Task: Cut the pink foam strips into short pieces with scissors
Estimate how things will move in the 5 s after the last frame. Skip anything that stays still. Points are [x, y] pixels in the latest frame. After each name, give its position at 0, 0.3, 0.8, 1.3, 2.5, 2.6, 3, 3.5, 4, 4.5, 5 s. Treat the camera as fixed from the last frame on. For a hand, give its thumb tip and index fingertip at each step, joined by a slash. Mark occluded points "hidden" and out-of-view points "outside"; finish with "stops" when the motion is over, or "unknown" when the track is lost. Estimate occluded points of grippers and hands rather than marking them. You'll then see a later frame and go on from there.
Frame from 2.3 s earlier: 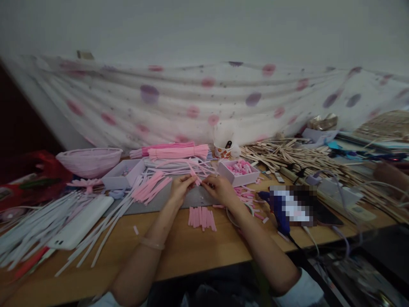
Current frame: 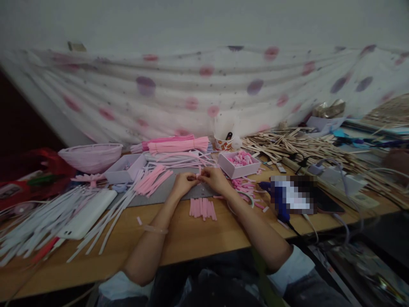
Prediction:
white-handled scissors: [243, 198] [243, 198] [243, 198] [229, 194] [199, 177] [199, 177] [200, 178] [200, 177] [199, 178] [200, 178] [223, 180]
short pink foam strips: [199, 174] [199, 173] [196, 175] [191, 173] [186, 167] [187, 168] stops
left hand: [201, 182]/[200, 180] [202, 182]/[200, 179] [202, 178]/[200, 176] [194, 173]/[193, 172] [186, 167]/[188, 168] [188, 168]/[189, 169] [189, 170]/[192, 169] [189, 170]/[192, 168] [188, 170]/[191, 170] [189, 170]/[191, 170] [194, 170]/[192, 170]
right hand: [199, 178]/[200, 179] [199, 177]/[201, 179] [217, 176]/[218, 177] [241, 201]/[242, 202] [195, 178]/[199, 168] [196, 179]/[200, 169] [197, 178]/[201, 170] [197, 178]/[201, 174] [198, 179]/[200, 178] [199, 178]/[202, 180] [226, 185]/[223, 179]

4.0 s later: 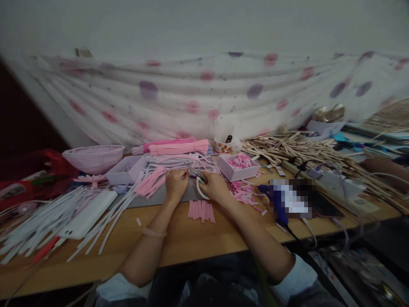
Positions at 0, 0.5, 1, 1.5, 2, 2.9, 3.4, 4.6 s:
white-handled scissors: [199, 180] [200, 180] [222, 182] [225, 185] [227, 189] [226, 189] [226, 191] [233, 187]
short pink foam strips: [187, 172] [188, 173] [189, 172] [183, 207] [191, 210] hidden hidden hidden
row of cut pink foam pieces: [201, 211] [201, 211] [201, 211] [201, 211] [201, 211] [209, 210] [209, 210] [212, 213]
left hand: [188, 172]/[190, 172] [188, 173]/[191, 172] [193, 173]/[192, 172] [185, 209]/[184, 210] [195, 214]/[190, 208] [215, 223]/[210, 195] [218, 223]/[213, 196] [217, 199]/[216, 198]
right hand: [198, 182]/[200, 181] [198, 180]/[201, 182] [225, 188]/[222, 181] [228, 191]/[225, 180] [230, 194]/[226, 182] [229, 194]/[226, 183] [227, 195]/[226, 185] [228, 188]/[229, 183]

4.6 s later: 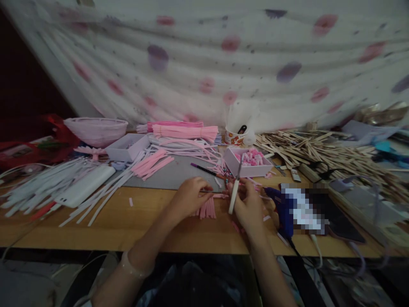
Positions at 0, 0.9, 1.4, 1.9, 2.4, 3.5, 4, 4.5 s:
white-handled scissors: [236, 185] [269, 192] [263, 195] [256, 193] [253, 199] [251, 193] [250, 193] [249, 183]
row of cut pink foam pieces: [206, 207] [209, 207] [207, 205] [198, 205] stops
left hand: [215, 195]/[215, 193] [213, 217]/[216, 195] [215, 218]/[218, 196] [184, 213]/[186, 187] [187, 215]/[193, 191] [191, 220]/[193, 190] [176, 184]/[178, 178] [161, 163]/[162, 164]
right hand: [230, 186]/[232, 179] [245, 192]/[259, 182] [242, 191]/[255, 181] [239, 192]/[251, 181] [234, 193]/[244, 181] [233, 194]/[241, 182] [231, 194]/[240, 182] [238, 189]/[247, 180]

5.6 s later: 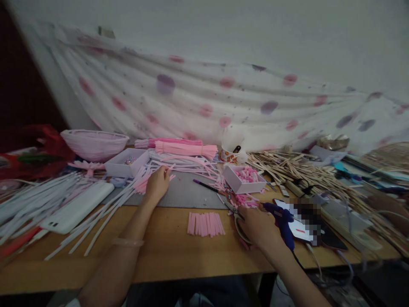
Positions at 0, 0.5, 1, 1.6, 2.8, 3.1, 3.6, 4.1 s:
white-handled scissors: [235, 213] [248, 223] stops
long pink foam strip: [167, 173] [187, 196] [190, 190] [189, 198] [183, 190] [184, 189] [198, 167] [214, 165]
short pink foam piece: hidden hidden hidden hidden [192, 193] [189, 196] [200, 180] [207, 179]
left hand: [169, 171]/[170, 172] [199, 186]/[197, 194] [193, 203]/[189, 205] [195, 217]/[187, 219] [180, 162]/[186, 168] [179, 163]/[185, 167] [194, 171]/[195, 177] [203, 182]/[202, 190]
right hand: [244, 216]/[241, 216] [215, 212]/[217, 213] [218, 212]/[221, 215] [204, 226]/[204, 213] [187, 197]/[194, 206] [186, 197]/[192, 210] [198, 184]/[194, 186] [208, 176]/[205, 177]

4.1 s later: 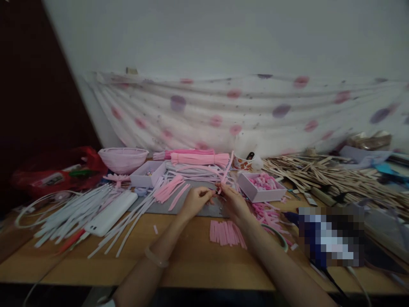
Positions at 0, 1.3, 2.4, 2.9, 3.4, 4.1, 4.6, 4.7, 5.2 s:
long pink foam strip: [226, 174] [210, 182] [199, 183] [197, 184] [199, 183] [202, 184] stops
short pink foam piece: [220, 188] [214, 198] [211, 195] [209, 191] [210, 193] [212, 191] [210, 192] [210, 192] [210, 196]
left hand: [216, 191]/[216, 199] [214, 192]/[213, 193] [209, 187]/[207, 188] [206, 185]/[202, 186] [210, 188]/[207, 189] [210, 189]/[208, 189] [210, 189]/[210, 188] [209, 188]/[209, 188] [212, 191]/[211, 191]
right hand: [221, 185]/[218, 185] [213, 194]/[210, 199] [209, 197]/[207, 202] [213, 196]/[209, 203] [212, 198]/[211, 202] [216, 199]/[216, 205] [213, 202]/[213, 206] [211, 203]/[213, 206] [210, 205]/[213, 204]

